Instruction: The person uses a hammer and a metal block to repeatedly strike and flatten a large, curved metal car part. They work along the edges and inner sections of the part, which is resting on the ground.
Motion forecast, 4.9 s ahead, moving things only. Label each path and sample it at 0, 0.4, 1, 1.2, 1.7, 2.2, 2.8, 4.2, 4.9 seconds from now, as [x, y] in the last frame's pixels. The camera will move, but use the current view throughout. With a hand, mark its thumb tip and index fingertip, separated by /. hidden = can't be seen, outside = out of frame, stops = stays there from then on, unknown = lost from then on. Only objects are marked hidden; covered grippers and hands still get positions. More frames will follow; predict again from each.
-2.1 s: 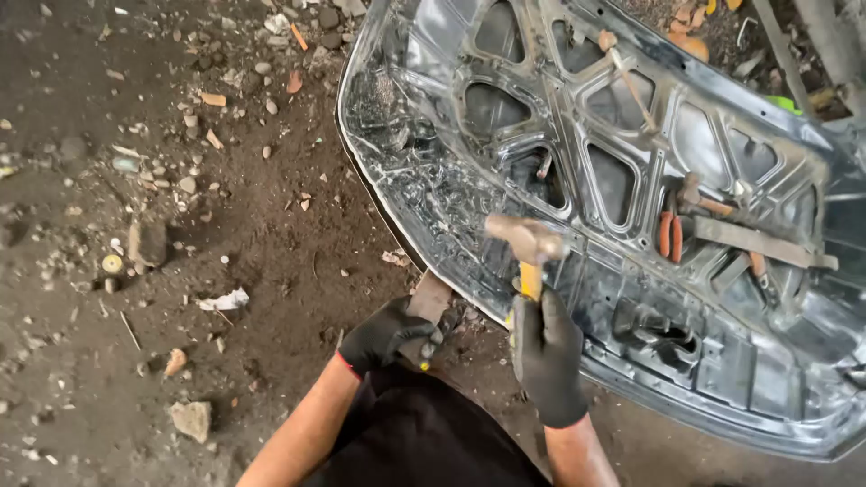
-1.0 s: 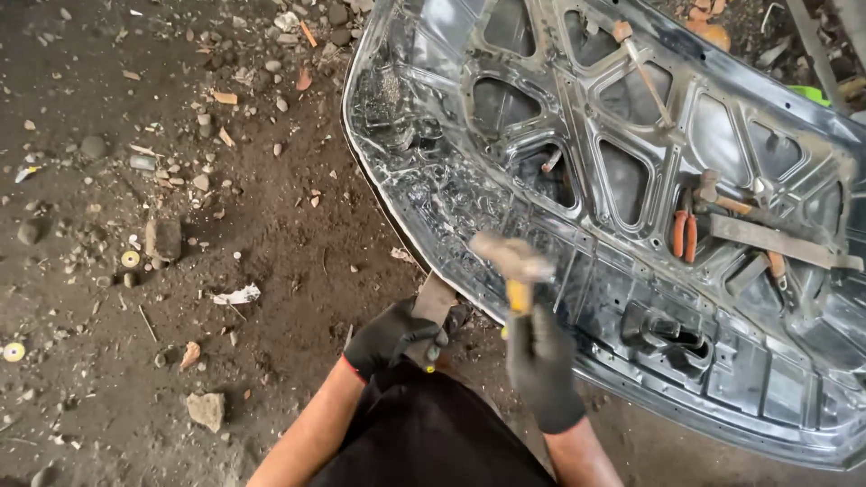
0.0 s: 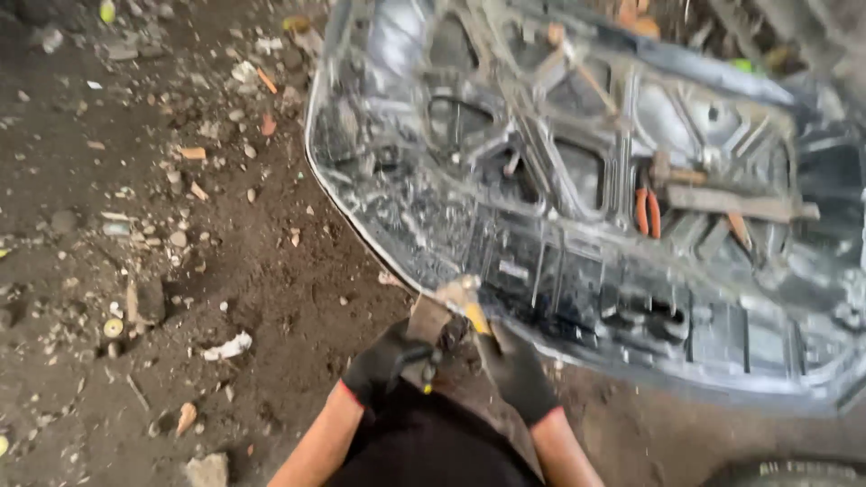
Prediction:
yellow-handled ball-peen hammer: [470, 307] [528, 320] [503, 270] [482, 254] [461, 262] [449, 265] [487, 213] [530, 253] [540, 286]
flat metal block: [424, 331] [433, 324] [447, 317] [418, 291] [410, 290] [409, 291] [408, 280] [379, 266] [380, 277]
left hand: [436, 328]/[447, 318] [436, 331]/[449, 328] [455, 335]/[435, 312] [439, 307]/[397, 275] [422, 306]/[393, 293] [421, 308]/[391, 285] [422, 306]/[390, 289] [400, 285]/[398, 254] [389, 296]/[387, 263]
right hand: [479, 336]/[483, 329] [537, 348]/[535, 352] [521, 298]/[515, 292] [509, 278]/[501, 262] [479, 289]/[474, 278] [470, 287]/[464, 268] [494, 248]/[483, 235] [519, 284]/[519, 284] [514, 304]/[511, 315]

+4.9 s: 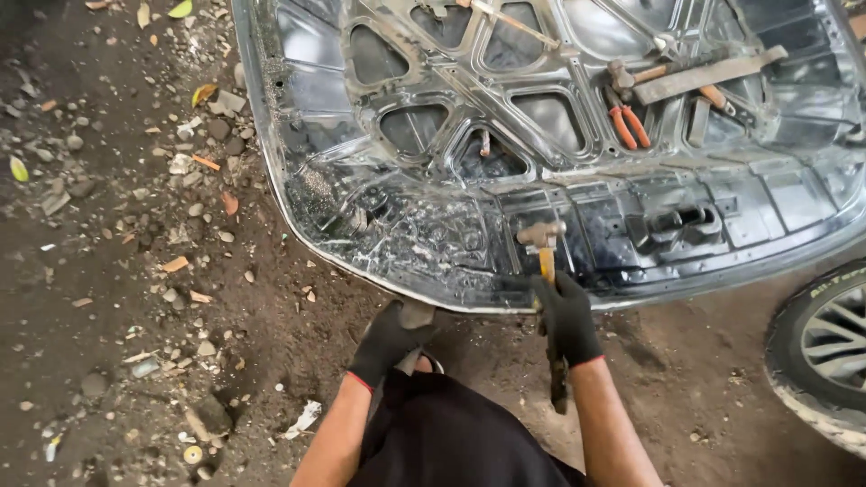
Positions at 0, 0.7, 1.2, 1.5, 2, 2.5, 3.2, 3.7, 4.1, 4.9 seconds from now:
yellow-handled ball-peen hammer: [545, 257] [510, 274] [513, 274] [434, 343] [392, 259] [381, 169] [370, 183] [368, 175] [382, 194] [360, 187]
flat metal block: [414, 321] [412, 304] [352, 271] [314, 257] [350, 260] [349, 249] [349, 253] [339, 245] [345, 256] [333, 240]
left hand: [430, 331]/[412, 306] [426, 315]/[417, 298] [344, 293]/[346, 278] [322, 268]/[328, 264] [355, 261]/[359, 277] [356, 250]/[360, 261] [355, 262]/[362, 258] [342, 256]/[348, 263] [348, 257]/[353, 233] [332, 238]/[354, 223]
right hand: [534, 282]/[536, 292] [515, 304]/[526, 282] [494, 300]/[517, 290] [412, 362]/[417, 359] [370, 287]/[386, 273] [379, 209]/[385, 168] [381, 219]/[378, 194] [377, 208]/[381, 174] [391, 232]/[391, 199] [367, 225]/[371, 190]

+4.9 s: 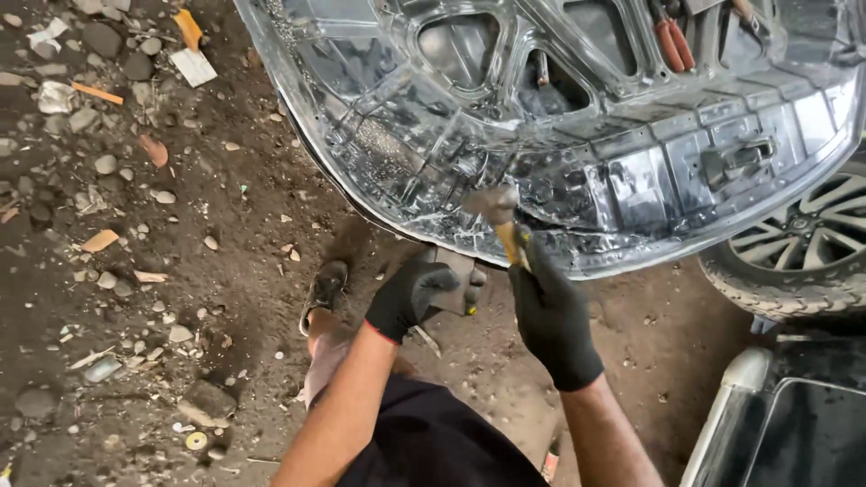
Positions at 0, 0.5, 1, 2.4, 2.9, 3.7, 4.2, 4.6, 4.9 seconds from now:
yellow-handled ball-peen hammer: [502, 225] [529, 225] [529, 237] [498, 238] [484, 232] [509, 230] [496, 244] [502, 249] [490, 244]
flat metal block: [451, 280] [425, 293] [430, 299] [419, 301] [423, 295] [414, 289] [422, 303] [426, 317] [431, 305]
left hand: [451, 280]/[473, 256] [437, 302]/[443, 315] [441, 315]/[447, 321] [423, 316]/[432, 323] [426, 319]/[436, 322] [415, 297]/[431, 288] [430, 312]/[440, 305] [430, 309]/[437, 310] [441, 308]/[451, 284]
right hand: [513, 273]/[529, 236] [537, 273]/[551, 232] [528, 283]/[544, 253] [503, 279]/[509, 240] [504, 278]/[505, 255] [521, 275]/[529, 233] [506, 288]/[515, 249] [513, 291]/[521, 258] [511, 285]/[518, 250]

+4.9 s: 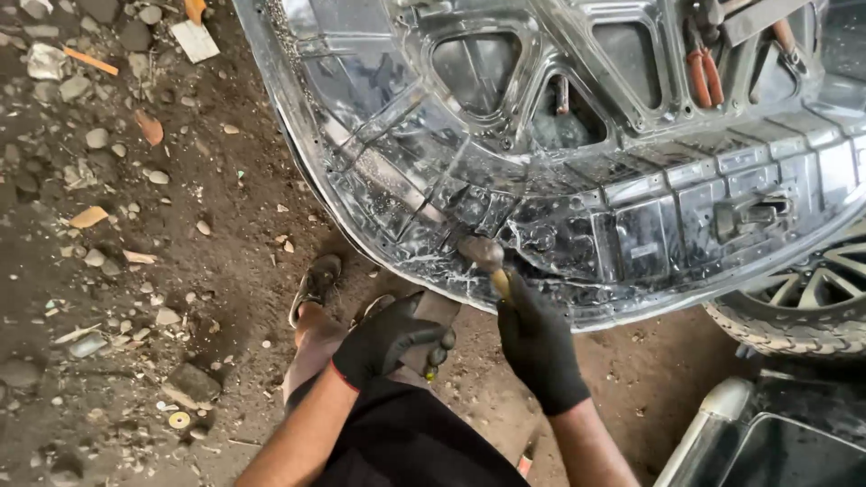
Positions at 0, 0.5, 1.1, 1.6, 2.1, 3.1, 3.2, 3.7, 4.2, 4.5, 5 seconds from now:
yellow-handled ball-peen hammer: [492, 269] [486, 288] [475, 311] [476, 313] [500, 276] [489, 232] [480, 246] [485, 270] [487, 260] [505, 254] [471, 258]
flat metal block: [429, 327] [416, 340] [405, 358] [434, 346] [421, 292] [408, 278] [414, 281] [426, 295] [438, 291] [430, 284] [425, 278]
left hand: [439, 331]/[450, 306] [415, 339]/[423, 320] [480, 298]/[483, 250] [500, 293]/[501, 239] [432, 313]/[428, 260] [425, 304]/[400, 256] [432, 306]/[406, 269] [446, 314]/[416, 292] [449, 317]/[416, 296] [446, 307]/[410, 289] [447, 292]/[444, 259]
right hand: [512, 313]/[521, 278] [507, 328]/[511, 299] [497, 347]/[496, 315] [484, 356]/[492, 323] [491, 320]/[507, 291] [489, 288]/[507, 240] [491, 294]/[500, 255] [508, 305]/[512, 269] [508, 297]/[510, 262] [524, 295]/[529, 255] [495, 297]/[495, 261]

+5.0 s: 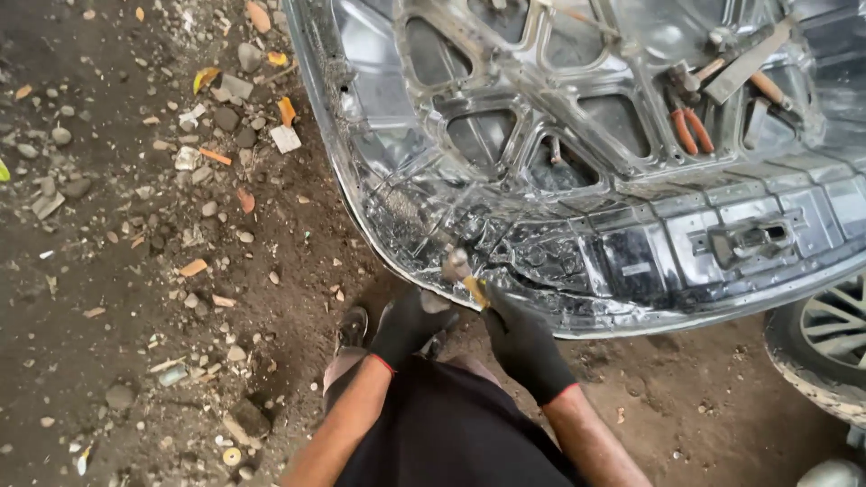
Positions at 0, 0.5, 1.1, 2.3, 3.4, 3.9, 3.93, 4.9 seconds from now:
yellow-handled ball-peen hammer: [467, 279] [484, 264] [519, 288] [489, 280] [477, 282] [483, 277] [483, 282] [494, 283]
flat metal block: [434, 303] [431, 318] [410, 353] [426, 328] [444, 325] [437, 326] [436, 329] [449, 327]
left hand: [453, 315]/[451, 287] [441, 342]/[413, 321] [398, 387]/[409, 379] [440, 321]/[443, 323] [457, 331]/[454, 313] [459, 327]/[447, 306] [459, 327]/[447, 306] [460, 325]/[453, 297]
right hand: [489, 312]/[488, 281] [500, 306]/[504, 272] [534, 325]/[532, 293] [511, 314]/[512, 277] [502, 317]/[499, 283] [497, 325]/[496, 289] [498, 324]/[499, 289] [514, 325]/[513, 293]

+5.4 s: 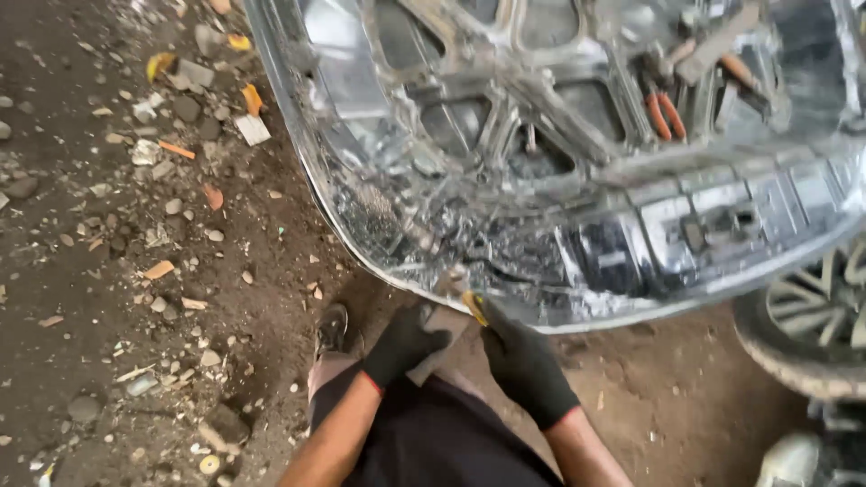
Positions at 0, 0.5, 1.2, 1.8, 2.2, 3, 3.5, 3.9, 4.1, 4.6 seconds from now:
yellow-handled ball-peen hammer: [464, 296] [498, 280] [491, 283] [505, 266] [511, 261] [512, 265] [479, 246] [471, 251] [487, 255] [524, 253]
flat metal block: [437, 340] [434, 330] [432, 332] [436, 323] [435, 324] [435, 295] [436, 295] [428, 310] [427, 301] [429, 311]
left hand: [450, 322]/[445, 298] [446, 316]/[442, 298] [449, 319]/[434, 288] [449, 320]/[437, 292] [445, 320]/[440, 304] [444, 287]/[461, 287] [447, 292]/[455, 295] [443, 299]/[445, 306] [441, 300]/[447, 299] [441, 310]/[446, 301]
right hand: [491, 328]/[487, 294] [513, 329]/[512, 295] [516, 323]/[513, 287] [526, 312]/[524, 276] [530, 297]/[533, 265] [514, 293]/[522, 268] [493, 280]/[496, 240] [486, 283]/[485, 252] [492, 283]/[494, 252] [530, 281]/[538, 253]

